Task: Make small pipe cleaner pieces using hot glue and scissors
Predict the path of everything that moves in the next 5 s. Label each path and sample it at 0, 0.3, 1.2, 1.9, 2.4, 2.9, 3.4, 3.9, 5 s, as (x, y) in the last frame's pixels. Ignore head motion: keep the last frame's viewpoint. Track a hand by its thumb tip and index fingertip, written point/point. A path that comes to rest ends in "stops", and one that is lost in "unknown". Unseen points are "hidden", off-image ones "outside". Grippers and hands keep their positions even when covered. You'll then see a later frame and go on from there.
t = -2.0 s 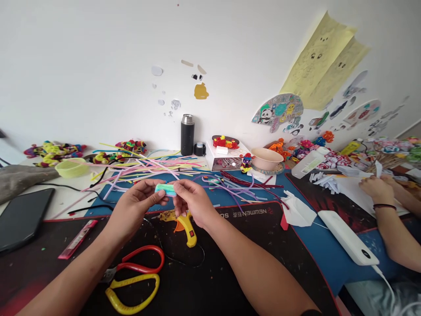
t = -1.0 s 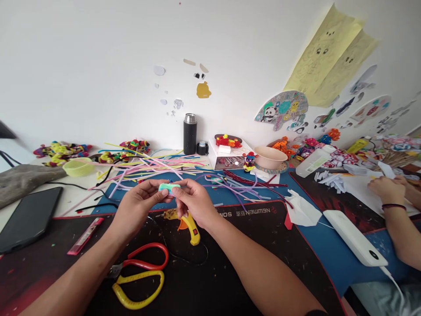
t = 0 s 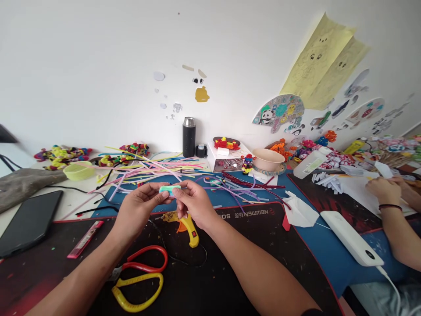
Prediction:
right hand: (171, 186)/(175, 190) (171, 187)/(175, 190) (178, 179)/(176, 192) (174, 183)/(174, 189) (171, 186)/(173, 192) stops

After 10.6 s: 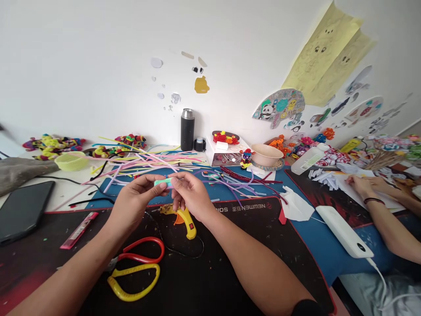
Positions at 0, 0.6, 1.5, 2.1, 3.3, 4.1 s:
small mint, blue and pink pipe cleaner piece: (164, 183) (169, 185) (166, 185) (167, 185) (167, 186) (176, 197)
left hand: (168, 183)/(166, 180) (171, 186)/(166, 187) (167, 181)/(165, 184) (173, 187)/(167, 186) (176, 189)/(173, 179) (185, 201)/(184, 193)
right hand: (171, 176)/(169, 180) (169, 179)/(174, 187) (167, 180)/(171, 183) (169, 180)/(173, 184) (174, 174)/(178, 184) (182, 168)/(174, 180)

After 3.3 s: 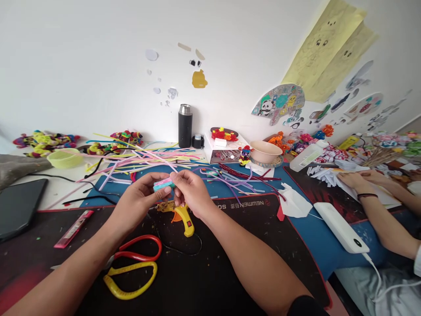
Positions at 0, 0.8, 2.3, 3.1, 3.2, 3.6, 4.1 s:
small mint, blue and pink pipe cleaner piece: (164, 184) (173, 195) (125, 167) (123, 168) (122, 167) (116, 163) (91, 155)
scissors with red and yellow handles: (123, 263) (123, 263) (123, 263) (121, 266) (122, 264) (123, 262) (140, 235)
yellow hot glue gun: (182, 213) (182, 213) (182, 205) (194, 194) stops
left hand: (173, 187)/(170, 177) (182, 199)/(181, 191) (133, 165)/(135, 168) (132, 166)/(133, 168) (131, 166)/(132, 168) (125, 162)/(127, 163) (92, 155)/(97, 156)
right hand: (171, 171)/(176, 182) (179, 166)/(172, 178) (184, 222)/(187, 210) (140, 277)/(149, 246) (130, 286)/(138, 251) (133, 276)/(134, 260) (136, 258)/(144, 240)

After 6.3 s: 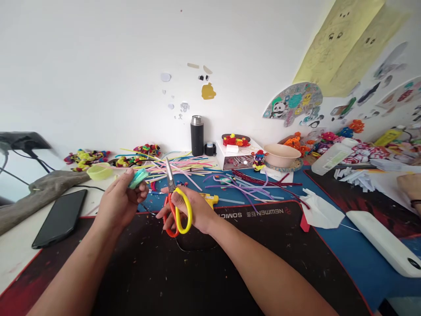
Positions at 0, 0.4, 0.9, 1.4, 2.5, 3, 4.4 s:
small mint, blue and pink pipe cleaner piece: (137, 179) (139, 180) (148, 183) (149, 183) (154, 186) (156, 187) (155, 178)
scissors with red and yellow handles: (175, 202) (174, 203) (169, 208) (169, 208) (172, 211) (173, 212) (175, 202)
left hand: (138, 167)/(137, 176) (139, 168)/(136, 177) (149, 170)/(146, 181) (151, 171)/(147, 183) (156, 174)/(152, 185) (159, 176)/(154, 188) (160, 181)/(153, 176)
right hand: (171, 190)/(159, 191) (161, 200)/(160, 204) (154, 211)/(156, 209) (154, 211)/(159, 210) (162, 214)/(167, 215) (168, 215)/(167, 217) (167, 190)/(161, 200)

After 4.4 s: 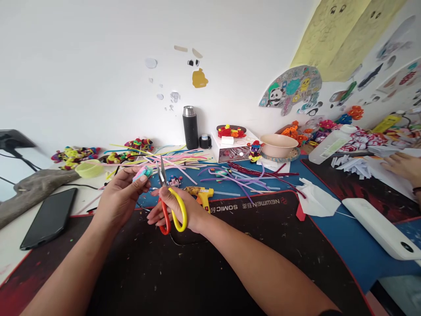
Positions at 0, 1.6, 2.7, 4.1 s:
small mint, blue and pink pipe cleaner piece: (143, 174) (157, 185) (157, 187) (140, 173)
scissors with red and yellow handles: (168, 197) (178, 192) (178, 192) (172, 199)
left hand: (148, 176)/(142, 172) (156, 183)/(158, 186) (155, 179)/(160, 186) (140, 171)/(137, 170)
right hand: (156, 185)/(152, 196) (166, 176)/(164, 193) (166, 177)/(164, 194) (155, 187)/(159, 200)

